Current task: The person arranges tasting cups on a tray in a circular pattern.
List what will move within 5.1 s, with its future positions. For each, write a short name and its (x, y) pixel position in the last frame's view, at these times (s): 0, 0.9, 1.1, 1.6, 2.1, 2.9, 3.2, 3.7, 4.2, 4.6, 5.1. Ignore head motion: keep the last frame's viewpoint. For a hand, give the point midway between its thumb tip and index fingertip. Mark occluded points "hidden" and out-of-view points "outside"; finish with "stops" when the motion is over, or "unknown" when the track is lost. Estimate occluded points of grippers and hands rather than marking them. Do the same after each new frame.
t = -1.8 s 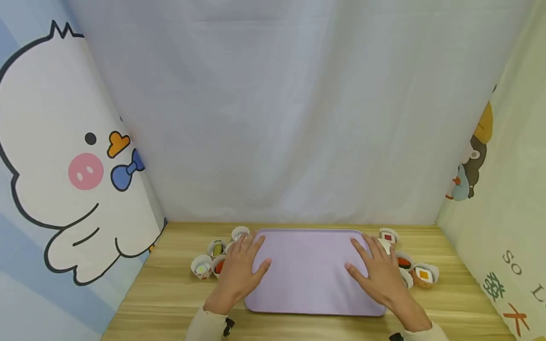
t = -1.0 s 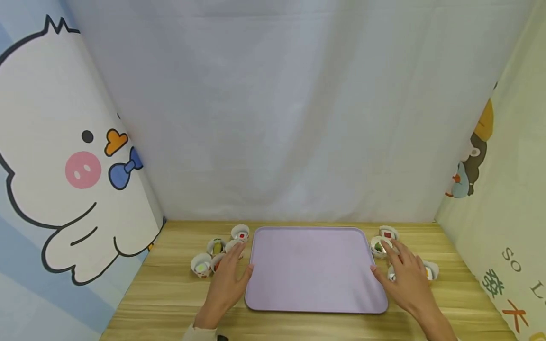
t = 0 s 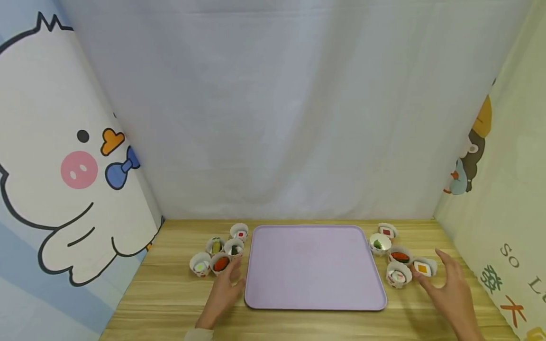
cup with orange-centered square sushi: (423, 269) (423, 269) (423, 269) (423, 269) (424, 269) (419, 253) (404, 246) (376, 232) (348, 229) (334, 227) (319, 226)
right hand: (415, 255) (422, 257) (421, 257) (415, 259) (411, 261) (406, 245) (394, 236) (366, 225) (341, 223) (327, 222) (313, 220)

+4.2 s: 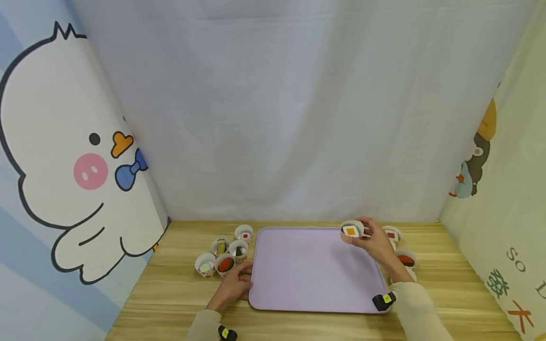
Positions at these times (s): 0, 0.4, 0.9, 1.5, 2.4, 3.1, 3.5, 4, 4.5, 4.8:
cup with orange-centered square sushi: (352, 231) (338, 230) (323, 228) (317, 229) (312, 232) stops
right hand: (345, 225) (331, 224) (317, 222) (312, 224) (309, 226) (324, 224) (339, 225) (361, 235) (379, 248) (390, 257)

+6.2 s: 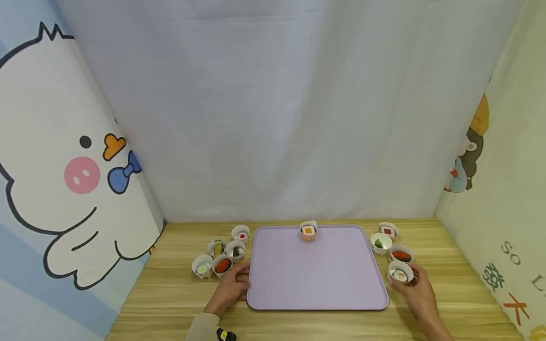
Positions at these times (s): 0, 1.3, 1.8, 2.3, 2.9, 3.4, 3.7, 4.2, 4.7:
cup with white, green and pink sushi: (400, 274) (387, 256) (370, 245) (354, 238) (338, 235) (331, 236) (329, 237) stops
right hand: (388, 266) (377, 248) (359, 237) (344, 231) (329, 230) (324, 230) stops

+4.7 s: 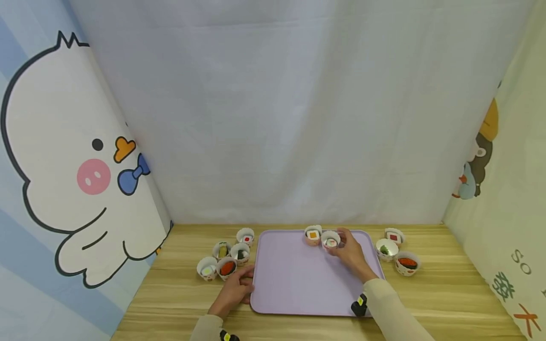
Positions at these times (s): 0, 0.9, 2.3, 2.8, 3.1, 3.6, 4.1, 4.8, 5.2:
right hand: (326, 235) (349, 235) (390, 250) (401, 253) (403, 253) (400, 255) stops

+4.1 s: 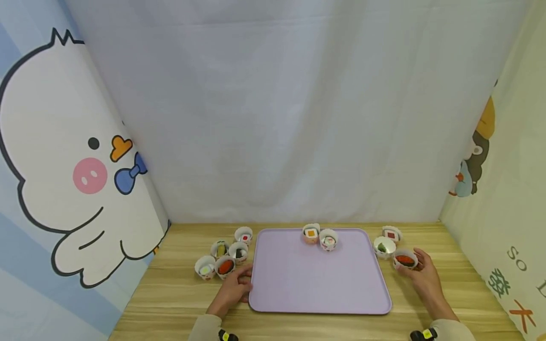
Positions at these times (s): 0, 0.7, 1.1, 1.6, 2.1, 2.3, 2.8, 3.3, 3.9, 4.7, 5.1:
cup with red roe sushi: (405, 260) (406, 261) (409, 261) (401, 254) (383, 250) (376, 250) (358, 250) (349, 251) (344, 251) stops
right hand: (395, 252) (394, 253) (395, 251) (387, 244) (371, 241) (364, 241) (348, 242) (340, 245) (336, 245) (347, 244) (364, 238)

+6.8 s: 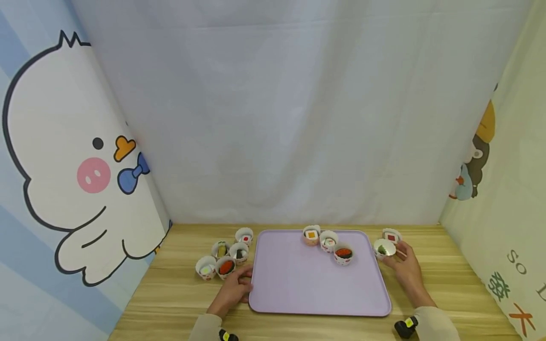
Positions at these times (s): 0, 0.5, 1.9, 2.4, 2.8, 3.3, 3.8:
white cup with green sushi: (385, 249) (385, 250) (393, 257) (387, 259) (373, 264) (361, 269) (353, 272)
right hand: (380, 245) (378, 246) (383, 251) (378, 253) (365, 258) (353, 262) (346, 265)

